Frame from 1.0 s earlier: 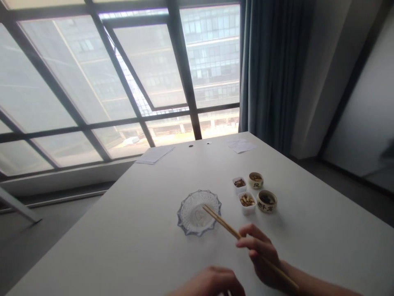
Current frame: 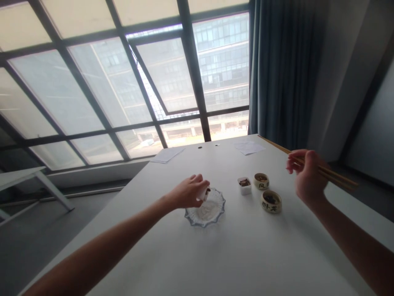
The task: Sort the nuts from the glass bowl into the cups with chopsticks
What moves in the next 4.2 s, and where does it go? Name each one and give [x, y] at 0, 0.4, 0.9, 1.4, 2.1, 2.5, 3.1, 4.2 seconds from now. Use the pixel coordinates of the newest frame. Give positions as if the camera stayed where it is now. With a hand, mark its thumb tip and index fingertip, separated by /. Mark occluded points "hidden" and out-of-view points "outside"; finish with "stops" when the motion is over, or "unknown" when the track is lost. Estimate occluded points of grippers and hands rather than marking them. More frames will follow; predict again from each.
pair of wooden chopsticks: [306, 162] [326, 135] [352, 119] [345, 122] [331, 118] [337, 116] [347, 123] [246, 170]
small clear plastic container: [203, 194] [205, 191] [251, 210] stops
small clear plastic container: [244, 186] [244, 186] [244, 186] [244, 186] [200, 202] [208, 188] [238, 181] [211, 181]
left hand: [200, 202]/[209, 187] [206, 194]/[216, 192] [256, 222]/[247, 199] [244, 185]/[240, 181] [192, 201]/[206, 196] [203, 190]/[215, 183] [239, 181]/[237, 175] [210, 191]/[214, 175]
right hand: [308, 149]/[290, 157] [323, 117]/[300, 128] [380, 106]/[352, 115] [365, 109]/[338, 117] [360, 105]/[335, 119] [364, 107]/[343, 117] [356, 105]/[332, 120] [233, 165]/[233, 177]

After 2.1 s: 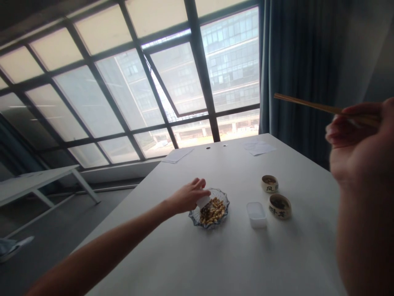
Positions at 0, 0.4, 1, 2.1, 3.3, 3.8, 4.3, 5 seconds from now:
pair of wooden chopsticks: [345, 113] [352, 111] [364, 118] [245, 171] [236, 179] [259, 171] [233, 183] [313, 139]
small clear plastic container: [204, 201] [212, 188] [244, 182] [214, 182] [212, 183] [205, 186] [212, 189] [247, 186]
left hand: [196, 201]/[210, 196] [207, 190]/[218, 183] [244, 182]/[243, 176] [212, 192]/[216, 176] [207, 189]/[217, 177] [200, 192]/[213, 195] [210, 196]/[212, 180] [247, 185]/[244, 181]
right hand: [382, 95]/[349, 114] [388, 98]/[358, 111] [376, 95]/[344, 115] [231, 166]/[232, 178] [224, 184]/[229, 190] [240, 175]/[246, 185] [217, 186]/[224, 195] [283, 123]/[277, 137]

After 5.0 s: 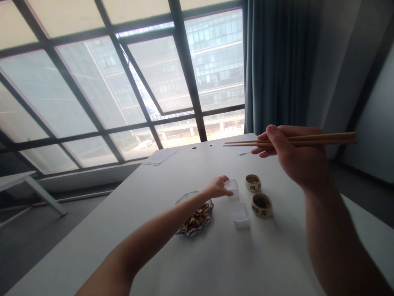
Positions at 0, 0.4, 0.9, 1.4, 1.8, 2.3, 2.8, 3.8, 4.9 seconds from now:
pair of wooden chopsticks: [292, 141] [315, 130] [317, 132] [239, 160] [218, 177] [243, 162] [295, 135] [328, 129] [322, 131]
smaller beige ceramic cup: [252, 183] [252, 183] [254, 177] [209, 178] [183, 197] [191, 199] [223, 173] [256, 183] [256, 183]
left hand: [232, 186]/[230, 182] [236, 179]/[235, 172] [257, 178]/[254, 174] [209, 193]/[214, 172] [189, 205]/[196, 187] [187, 199]/[201, 200] [227, 179]/[225, 167] unknown
right hand: [264, 125]/[258, 139] [294, 109]/[284, 126] [289, 114]/[280, 128] [222, 156]/[226, 166] [201, 175]/[206, 185] [224, 158]/[225, 169] [274, 118]/[267, 134] [306, 108]/[292, 125] [299, 109]/[286, 128]

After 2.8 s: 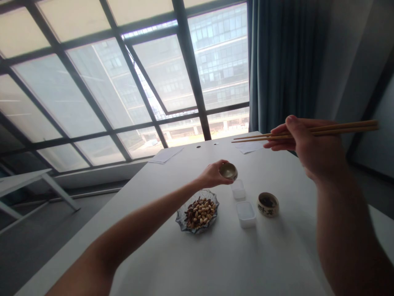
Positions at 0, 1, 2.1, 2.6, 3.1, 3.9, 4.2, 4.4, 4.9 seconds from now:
pair of wooden chopsticks: [305, 132] [341, 126] [334, 127] [340, 126] [234, 179] [213, 195] [229, 183] [240, 179] [247, 175]
smaller beige ceramic cup: [228, 172] [262, 182] stops
larger beige ceramic cup: [268, 205] [268, 205] [270, 203] [265, 187] [203, 194] [195, 207] [189, 200] [188, 200] [188, 193]
right hand: [281, 115]/[274, 131] [316, 104]/[301, 122] [309, 106]/[295, 125] [322, 104]/[304, 122] [214, 173]/[221, 191] [194, 199]/[211, 211] [209, 182]/[216, 196] [216, 178]/[220, 190] [220, 172]/[225, 184]

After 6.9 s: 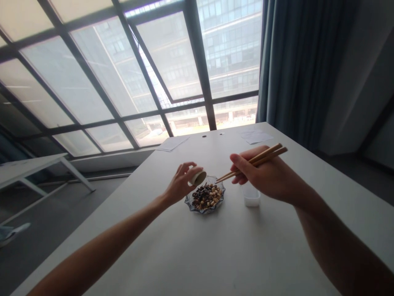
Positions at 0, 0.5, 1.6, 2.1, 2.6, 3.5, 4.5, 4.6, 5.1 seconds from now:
pair of wooden chopsticks: [252, 164] [232, 170] outside outside outside [384, 115] [248, 151] [257, 147] [285, 136]
larger beige ceramic cup: [197, 178] [200, 177] [278, 191] [278, 193] [277, 194] [278, 193] [277, 196] stops
left hand: [198, 180]/[203, 170] [200, 181]/[203, 169] [283, 192]/[274, 186] [287, 204]/[271, 188] [276, 177]/[261, 182] [285, 202]/[274, 192] [226, 145]/[241, 149] [237, 157]/[247, 154] [256, 201]/[254, 181]
right hand: [224, 161]/[229, 175] [211, 167]/[216, 179] outside/[361, 103] outside/[354, 106] outside/[350, 110] [388, 72]/[330, 113] [240, 141]/[234, 152] [256, 128]/[242, 146] [290, 107]/[264, 134]

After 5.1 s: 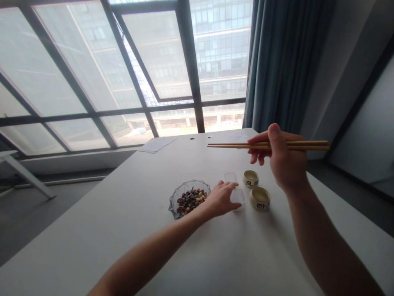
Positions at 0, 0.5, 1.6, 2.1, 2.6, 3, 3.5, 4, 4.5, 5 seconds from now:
pair of wooden chopsticks: [268, 146] [246, 154] [197, 207] [198, 209] [200, 209] [201, 213] [202, 215] [206, 214] [207, 216] [205, 212]
left hand: [241, 206]/[239, 186] [232, 185]/[230, 168] [184, 198]/[195, 199] [186, 199]/[196, 202] [186, 199]/[195, 201] [188, 200]/[196, 202] [187, 202]/[196, 211] [187, 201]/[197, 208] [190, 204]/[200, 212] [190, 204]/[201, 209]
right hand: [274, 119]/[249, 143] [251, 134]/[235, 149] [200, 204]/[197, 215] [202, 204]/[199, 214] [201, 206]/[200, 219] [200, 209]/[201, 227] [203, 207]/[201, 223] [203, 203]/[202, 218] [200, 203]/[206, 218] [202, 200]/[207, 214]

